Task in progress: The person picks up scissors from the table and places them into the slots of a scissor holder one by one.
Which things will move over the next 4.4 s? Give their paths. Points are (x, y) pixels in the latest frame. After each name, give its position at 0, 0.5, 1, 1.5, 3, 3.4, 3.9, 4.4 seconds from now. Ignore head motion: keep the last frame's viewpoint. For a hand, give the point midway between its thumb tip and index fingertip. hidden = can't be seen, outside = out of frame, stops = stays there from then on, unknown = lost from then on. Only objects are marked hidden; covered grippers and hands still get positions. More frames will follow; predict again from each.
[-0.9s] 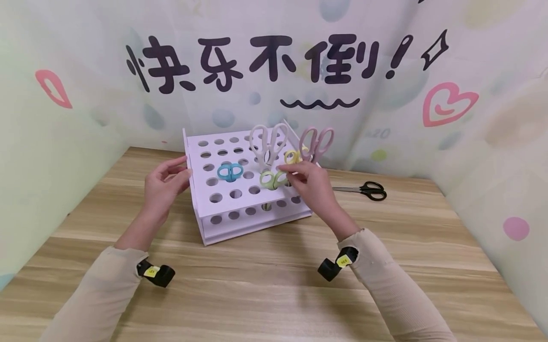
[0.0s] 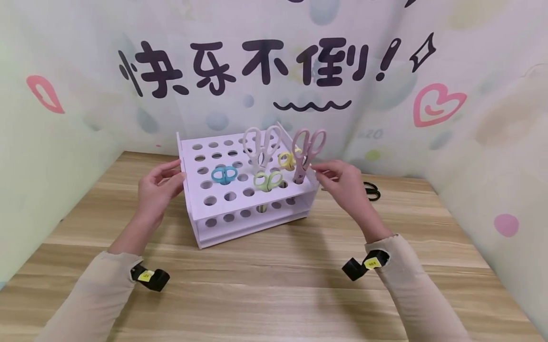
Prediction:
black-handled scissors: (367, 191) (367, 191) (367, 191) (367, 191) (356, 185) (355, 185) (356, 187) (365, 187)
right hand: (313, 171) (343, 176) (362, 183) (374, 191) (370, 194) (369, 194) (370, 195) (378, 191)

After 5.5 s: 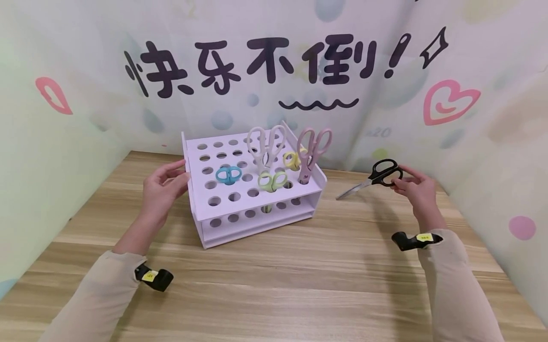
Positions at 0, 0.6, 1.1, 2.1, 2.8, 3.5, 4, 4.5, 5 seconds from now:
black-handled scissors: (375, 179) (368, 174) (360, 173) (315, 171) (270, 158) (246, 145) (235, 166) (233, 177) (232, 183)
right hand: (395, 172) (386, 162) (377, 158) (333, 153) (284, 136) (259, 117) (245, 142) (241, 160) (237, 166)

